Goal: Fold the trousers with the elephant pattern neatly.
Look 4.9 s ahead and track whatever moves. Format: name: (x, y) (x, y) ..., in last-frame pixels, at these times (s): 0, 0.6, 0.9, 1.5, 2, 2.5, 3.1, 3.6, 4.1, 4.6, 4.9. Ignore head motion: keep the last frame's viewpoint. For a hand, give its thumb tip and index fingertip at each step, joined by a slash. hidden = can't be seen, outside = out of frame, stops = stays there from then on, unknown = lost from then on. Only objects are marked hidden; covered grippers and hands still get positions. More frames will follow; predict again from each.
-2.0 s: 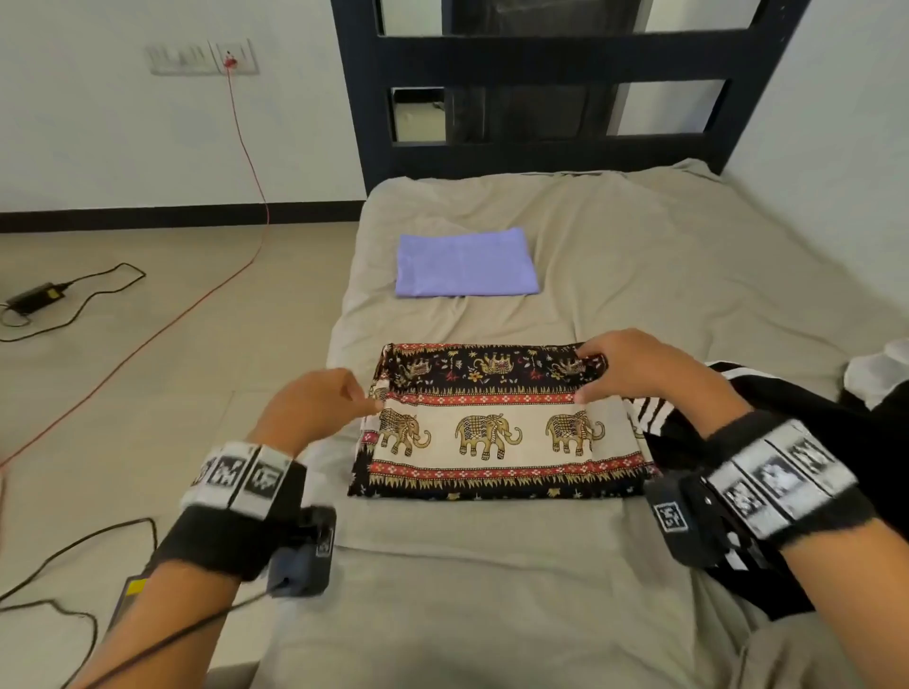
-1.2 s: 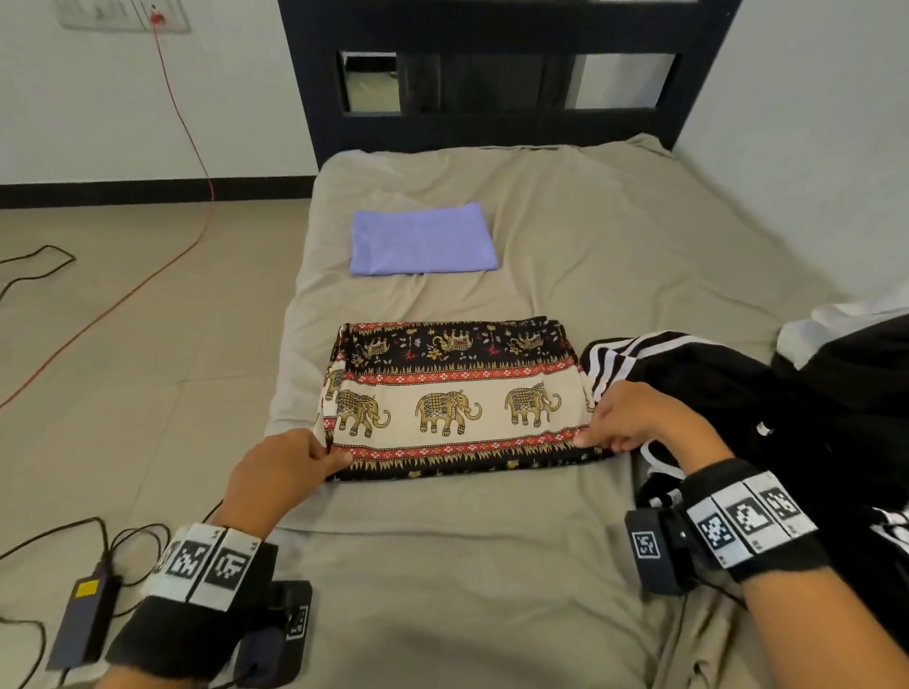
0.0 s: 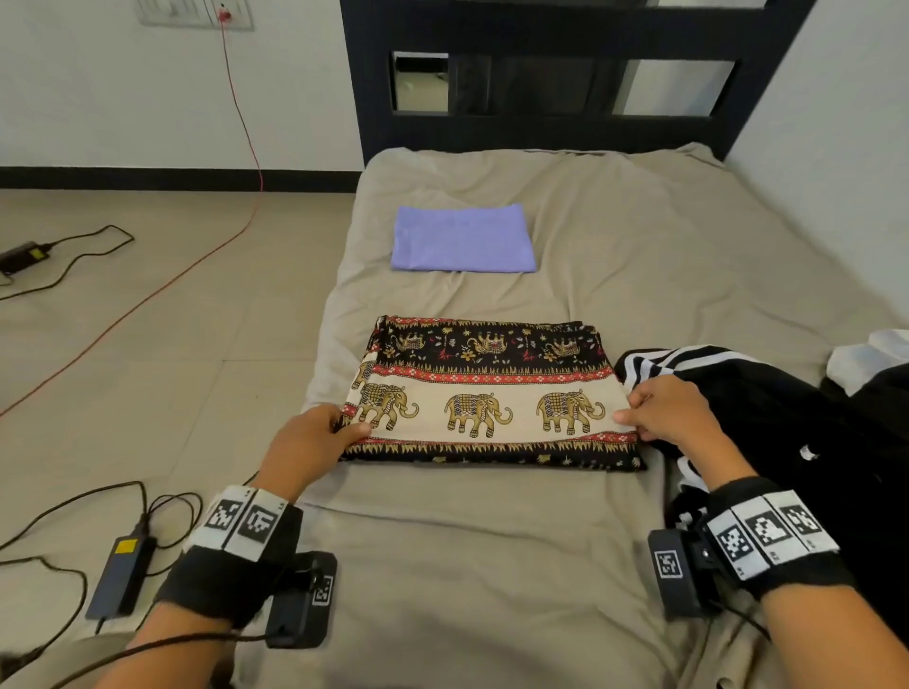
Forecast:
left hand: (369, 424)/(348, 438) (356, 436)/(337, 432) (399, 345)/(380, 347) (370, 307)/(369, 320) (382, 313)/(383, 327) (388, 330)/(366, 347) (360, 464)/(359, 414) (391, 381)/(387, 403) (398, 379)/(400, 383) (408, 395)/(409, 400) (408, 350)/(404, 370)
right hand: (612, 417)/(628, 418) (608, 429)/(624, 424) (581, 346)/(593, 358) (600, 331)/(611, 340) (588, 336)/(601, 340) (582, 352)/(600, 354) (618, 450)/(622, 432) (574, 431)/(594, 419) (566, 403)/(577, 389) (557, 386)/(576, 365) (389, 435)/(435, 383)

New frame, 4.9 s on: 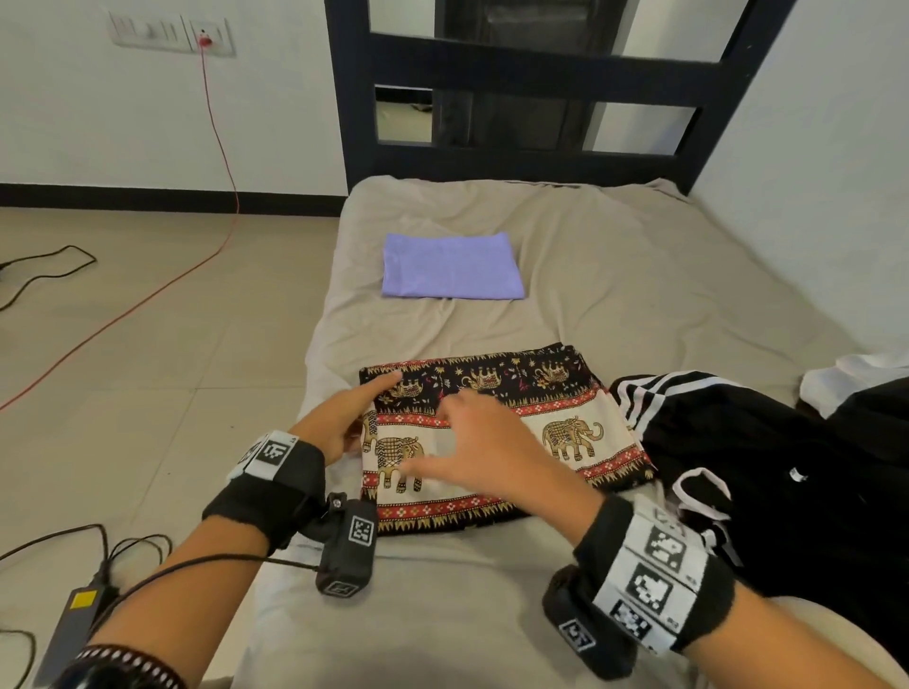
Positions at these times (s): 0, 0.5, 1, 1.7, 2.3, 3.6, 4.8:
elephant-patterned trousers: (500, 426) (491, 435) (465, 441) (522, 441) (508, 452) (503, 460) (503, 458)
left hand: (408, 379)/(401, 400) (381, 398)/(381, 403) (329, 432)/(310, 423) (523, 329)/(500, 313) (482, 417)/(450, 410) (472, 502)/(460, 398) (456, 379)/(455, 385)
right hand: (396, 470)/(438, 414) (418, 536)/(403, 463) (441, 516)/(445, 523) (573, 428)/(584, 410) (569, 428)/(574, 419) (548, 527)/(554, 401) (568, 399)/(575, 403)

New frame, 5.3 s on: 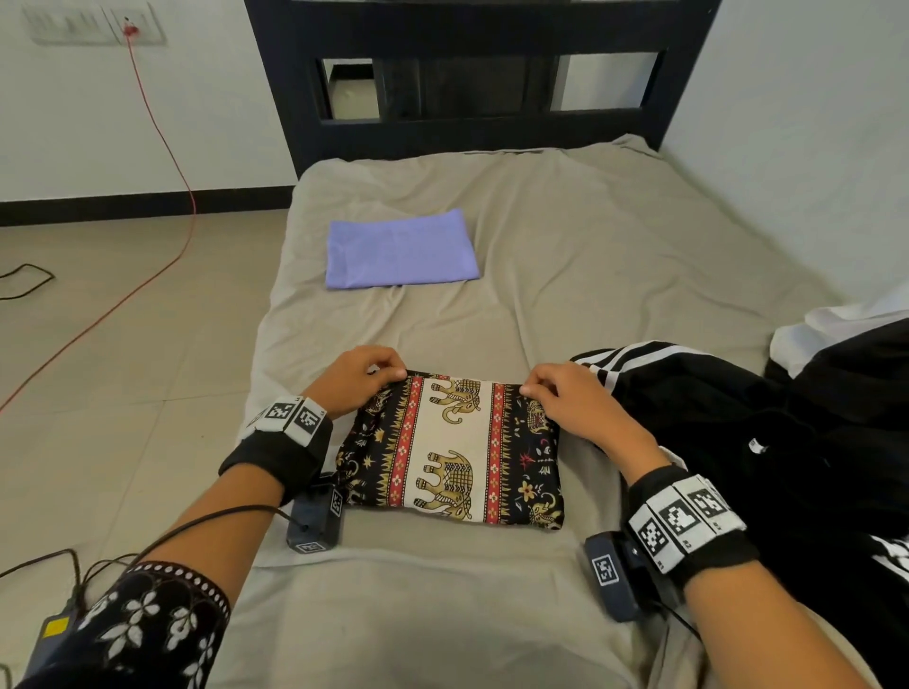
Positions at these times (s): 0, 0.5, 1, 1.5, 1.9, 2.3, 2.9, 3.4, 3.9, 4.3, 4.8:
elephant-patterned trousers: (454, 448) (454, 445) (454, 441) (449, 447) (448, 449) (452, 447) (426, 344) (401, 223) (402, 244) stops
left hand: (404, 371)/(405, 380) (407, 370)/(405, 375) (406, 377)/(401, 380) (430, 499)/(436, 395) (409, 508)/(395, 388) (401, 409)/(373, 445) (358, 294)/(355, 295) (331, 194)/(326, 197) (373, 229)/(348, 202) (383, 257)/(369, 234) (398, 245)/(378, 229)
right hand: (519, 385)/(523, 400) (526, 376)/(535, 389) (524, 380)/(532, 385) (467, 521)/(471, 383) (501, 511)/(515, 385) (501, 437)/(532, 429) (487, 327)/(498, 304) (444, 203)/(450, 202) (447, 226)/(467, 207) (425, 272)/(441, 228) (460, 246)/(468, 224)

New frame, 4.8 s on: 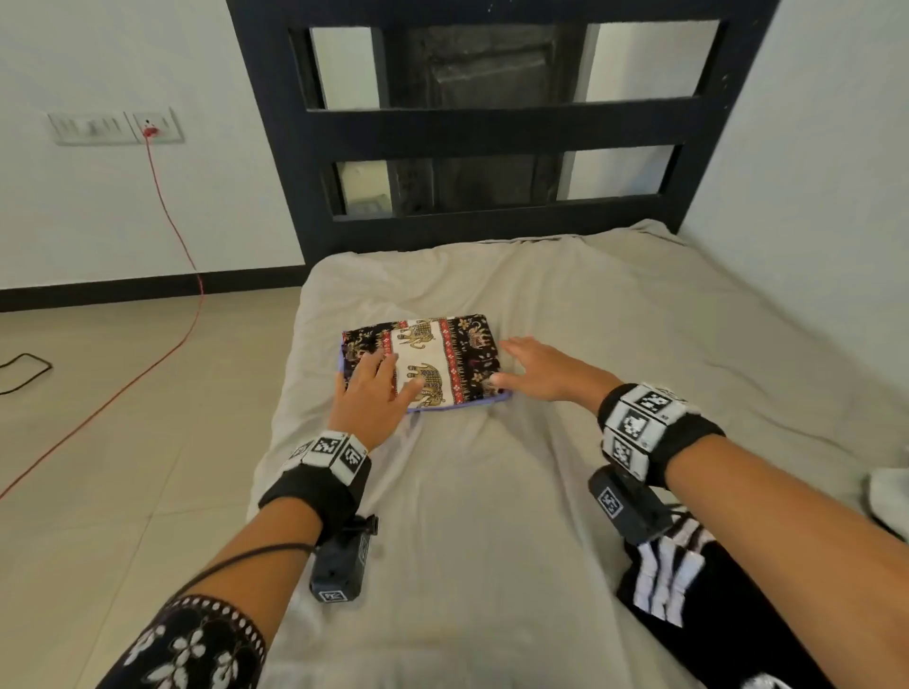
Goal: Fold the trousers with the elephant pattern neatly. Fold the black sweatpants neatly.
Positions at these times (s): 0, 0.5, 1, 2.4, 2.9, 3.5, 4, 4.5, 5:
black sweatpants with white stripes: (710, 611) (710, 611) outside outside hidden hidden hidden outside hidden
left hand: (418, 375)/(395, 352) (758, 572)/(716, 520) (750, 674)/(750, 593) outside unknown
right hand: (490, 377)/(496, 345) outside outside unknown

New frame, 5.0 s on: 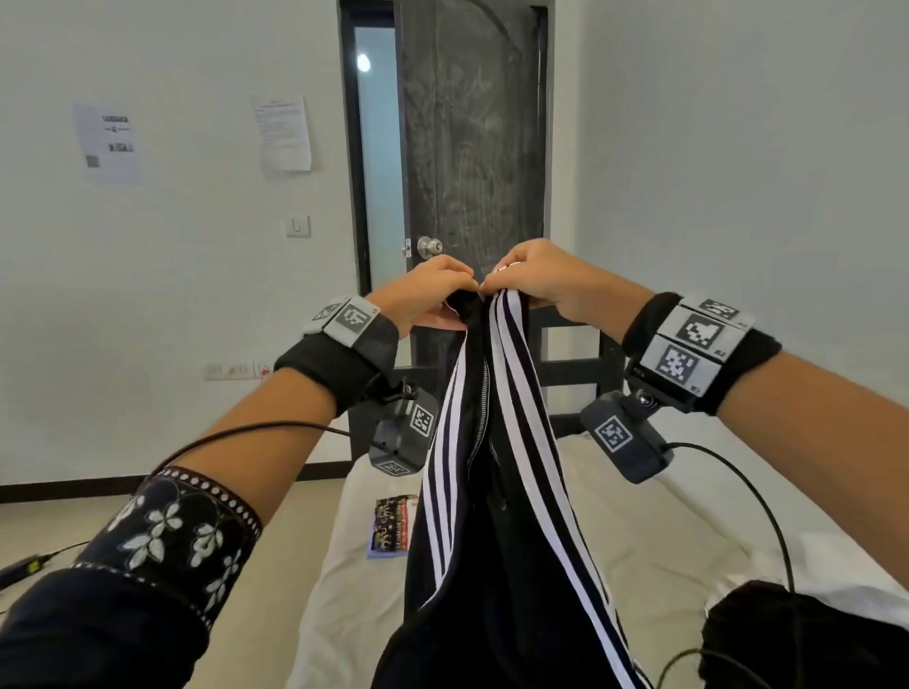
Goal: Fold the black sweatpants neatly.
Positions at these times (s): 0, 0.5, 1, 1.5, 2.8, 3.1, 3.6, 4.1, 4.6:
black sweatpants with white stripes: (504, 554) (511, 553) (517, 538) (513, 535) (422, 465) (405, 463) (436, 380) (408, 443) (366, 441)
left hand: (477, 285)/(478, 278) (486, 287)/(495, 273) (471, 328)/(460, 324) (499, 286)/(483, 279) (413, 166)/(367, 159) (404, 155)/(350, 147) (289, 149)/(245, 178) (333, 173)/(288, 193) (279, 171)/(239, 183)
right hand: (480, 286)/(491, 284) (488, 310)/(501, 287) (520, 300)/(524, 276) (502, 297)/(499, 294) (484, 458)/(497, 439) (482, 549)/(480, 525) (594, 414)/(601, 398) (570, 602)/(540, 556) (538, 619)/(519, 556)

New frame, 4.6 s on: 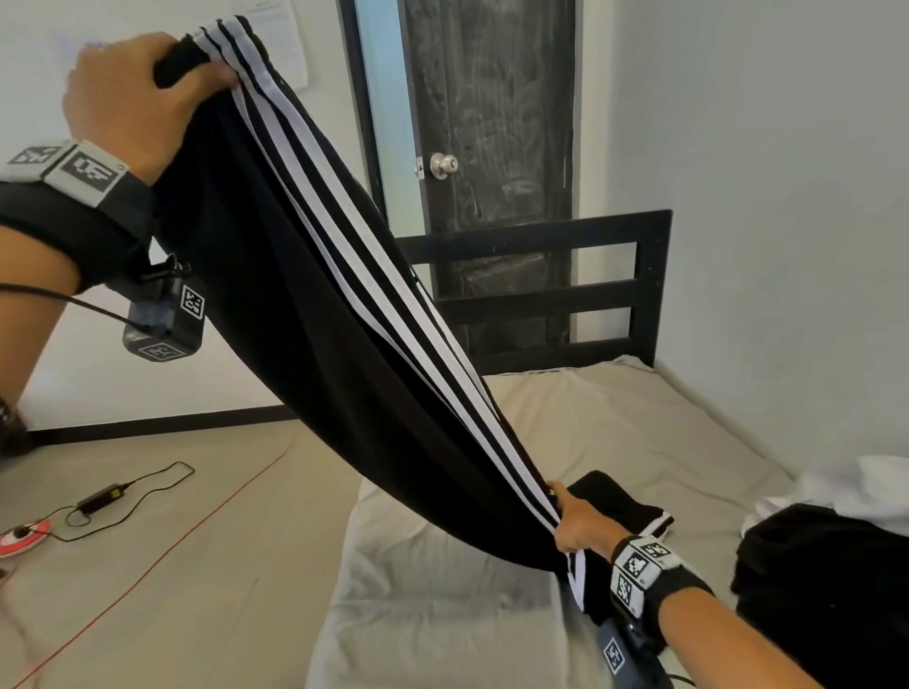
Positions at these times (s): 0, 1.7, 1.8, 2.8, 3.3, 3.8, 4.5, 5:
black sweatpants with white stripes: (384, 376) hidden hidden hidden (429, 452) (543, 512) (520, 512) (518, 521)

